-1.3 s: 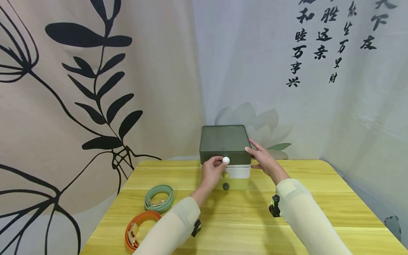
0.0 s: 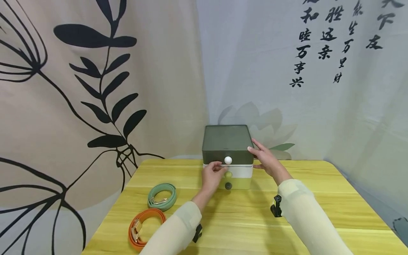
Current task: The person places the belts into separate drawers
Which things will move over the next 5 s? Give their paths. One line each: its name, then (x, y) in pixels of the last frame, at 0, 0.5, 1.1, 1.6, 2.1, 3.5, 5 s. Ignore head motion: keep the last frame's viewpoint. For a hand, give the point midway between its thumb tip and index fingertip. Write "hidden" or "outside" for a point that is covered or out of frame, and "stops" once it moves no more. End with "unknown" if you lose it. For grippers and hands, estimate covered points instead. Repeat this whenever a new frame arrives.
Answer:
white drawer with yellow knob: (230, 172) (230, 172) (230, 171) (230, 171) (229, 173) (229, 178) (229, 181)
left hand: (221, 166) (221, 172) (224, 175) (225, 174) (226, 176) (226, 187) (226, 195)

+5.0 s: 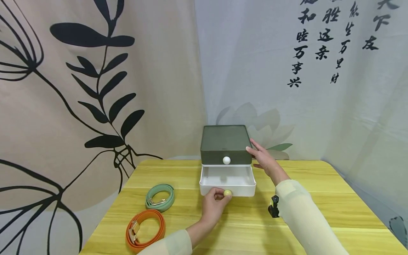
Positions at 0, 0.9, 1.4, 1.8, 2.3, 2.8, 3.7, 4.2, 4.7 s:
left hand: (225, 195) (225, 200) (225, 199) (222, 197) (215, 190) (202, 174) (180, 163) (166, 163) (152, 170)

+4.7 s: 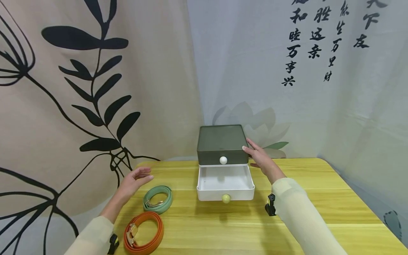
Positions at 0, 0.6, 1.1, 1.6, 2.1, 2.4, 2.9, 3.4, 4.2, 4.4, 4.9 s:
coiled green belt: (157, 199) (157, 199) (157, 199) (157, 199) (157, 199) (157, 200) (157, 198) (159, 196) (159, 194) (158, 193) (160, 188)
left hand: (148, 172) (143, 183) (142, 192) (143, 199) (145, 202) (145, 203) (147, 203) (149, 204) (151, 203) (150, 201) (152, 194)

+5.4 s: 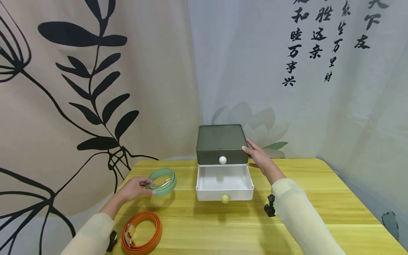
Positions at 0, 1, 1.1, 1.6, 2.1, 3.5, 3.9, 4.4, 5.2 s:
coiled green belt: (161, 182) (172, 176) (173, 176) (180, 174) (189, 175) (212, 180) (216, 179) (219, 180) (222, 178)
left hand: (152, 189) (161, 183) (162, 182) (167, 181) (176, 181) (199, 184) (203, 183) (207, 183) (211, 181)

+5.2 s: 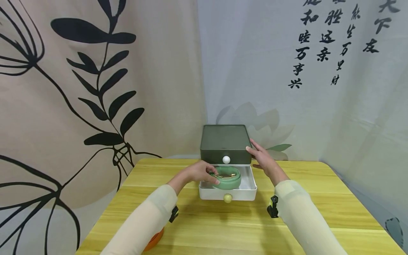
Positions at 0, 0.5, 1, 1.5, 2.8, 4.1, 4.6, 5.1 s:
left hand: (215, 180) (216, 180) (216, 176) (217, 174) (219, 178) (222, 194) (224, 201) (225, 200)

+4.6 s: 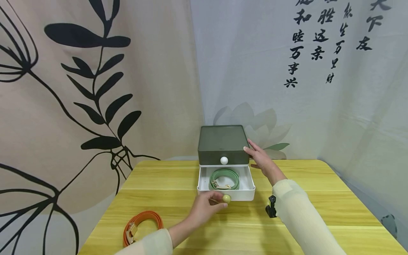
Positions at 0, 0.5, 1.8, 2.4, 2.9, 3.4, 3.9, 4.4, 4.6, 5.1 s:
white drawer with yellow knob: (226, 191) (227, 191) (225, 183) (225, 178) (225, 175) (225, 173) stops
left hand: (222, 201) (223, 201) (220, 189) (221, 184) (221, 181) (220, 178) (219, 175) (219, 175) (219, 176) (219, 180)

